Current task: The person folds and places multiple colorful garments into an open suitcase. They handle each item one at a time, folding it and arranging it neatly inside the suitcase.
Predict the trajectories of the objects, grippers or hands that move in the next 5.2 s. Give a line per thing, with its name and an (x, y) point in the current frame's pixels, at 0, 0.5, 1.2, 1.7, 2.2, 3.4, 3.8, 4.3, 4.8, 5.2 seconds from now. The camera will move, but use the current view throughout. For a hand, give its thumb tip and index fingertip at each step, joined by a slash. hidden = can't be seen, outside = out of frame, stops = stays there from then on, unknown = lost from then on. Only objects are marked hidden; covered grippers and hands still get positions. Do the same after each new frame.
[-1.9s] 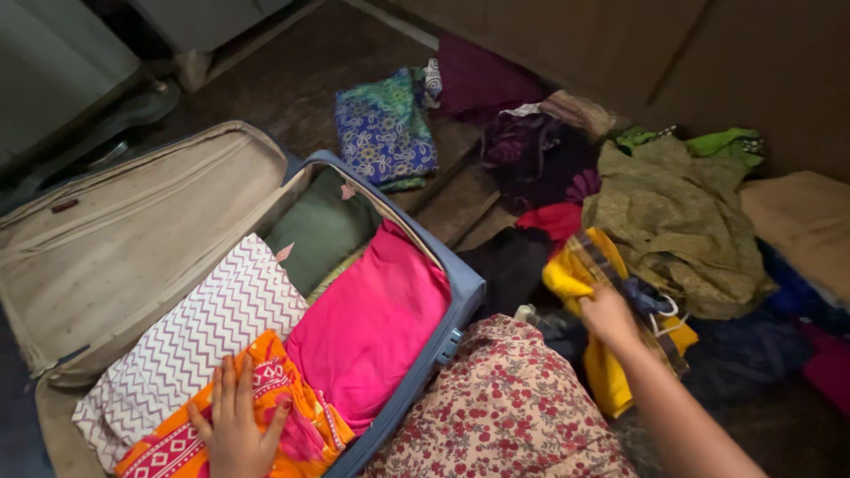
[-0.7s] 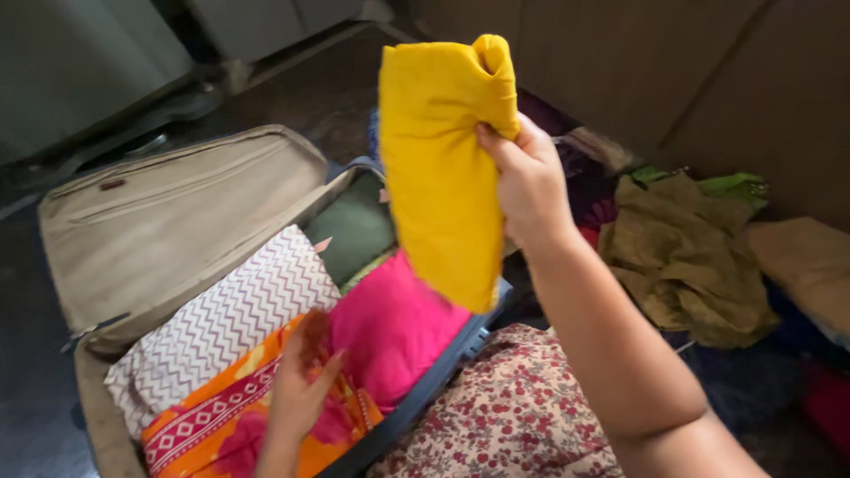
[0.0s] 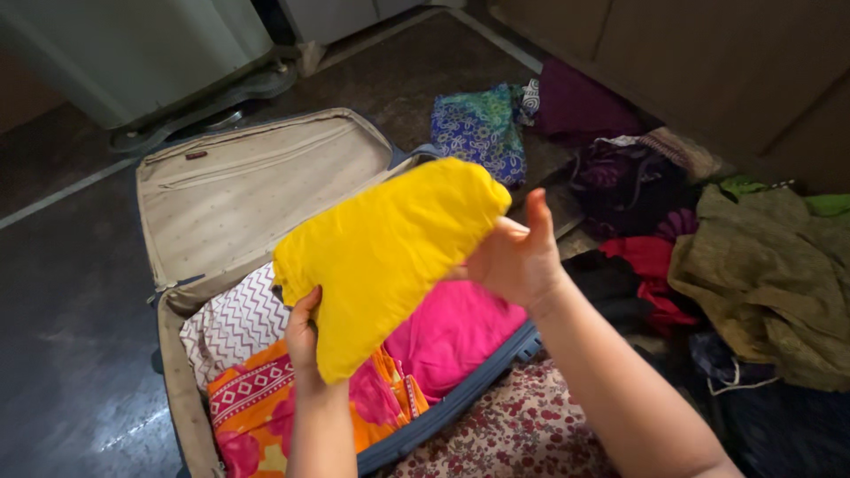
folded yellow garment: (382, 256) (428, 300) (443, 305) (445, 315) (445, 311) stops
left hand: (316, 289)/(328, 263) (366, 324)/(367, 303) (433, 309)/(390, 255) (474, 378)/(414, 285) (473, 376)/(411, 287) (357, 294)/(321, 262) (312, 296)/(274, 268) stops
right hand: (532, 197)/(449, 197) (497, 269)/(479, 221) (442, 291)/(441, 239) (491, 355)/(444, 265) (485, 356)/(441, 265) (391, 284)/(391, 244) (314, 280)/(307, 246) (313, 286)/(308, 251) stops

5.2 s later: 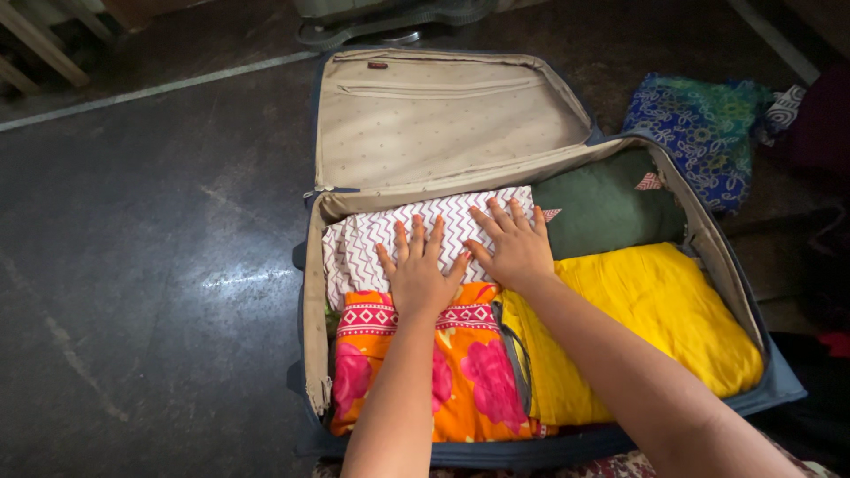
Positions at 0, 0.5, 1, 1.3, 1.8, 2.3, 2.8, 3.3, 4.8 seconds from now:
left hand: (467, 257)/(439, 218) (467, 252)/(438, 216) (490, 247)/(469, 210) (475, 250)/(453, 213) (449, 246)/(425, 212) (425, 240)/(395, 213) (403, 230)/(357, 214) (461, 259)/(456, 220) (545, 240)/(533, 191)
right hand: (468, 245)/(474, 208) (470, 246)/(475, 207) (469, 251)/(468, 214) (480, 240)/(491, 201) (515, 220)/(532, 191) (562, 200)/(583, 177) (571, 186)/(611, 160) (463, 260)/(462, 215) (578, 189)/(574, 170)

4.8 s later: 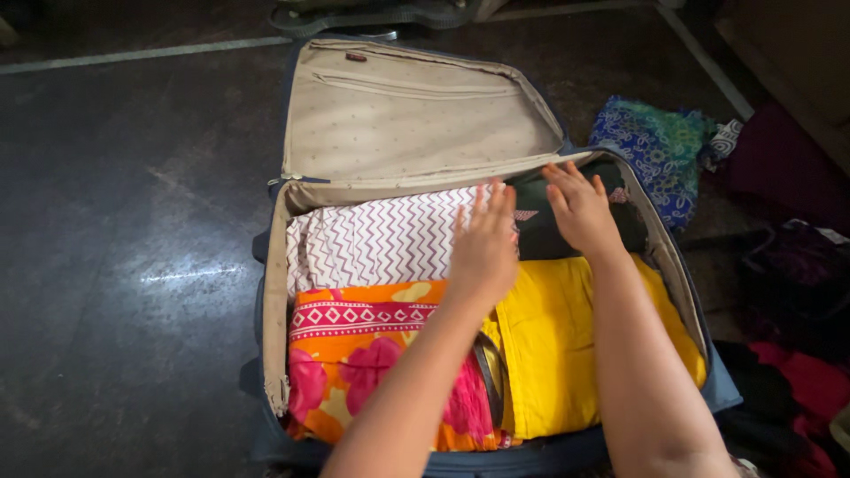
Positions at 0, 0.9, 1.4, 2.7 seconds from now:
left hand: (515, 238)/(507, 189) (542, 226)/(524, 195) (543, 226)/(523, 197) (545, 414)/(519, 286)
right hand: (548, 190)/(545, 172) (541, 205)/(570, 168) (541, 202)/(569, 172) (552, 391)/(541, 278)

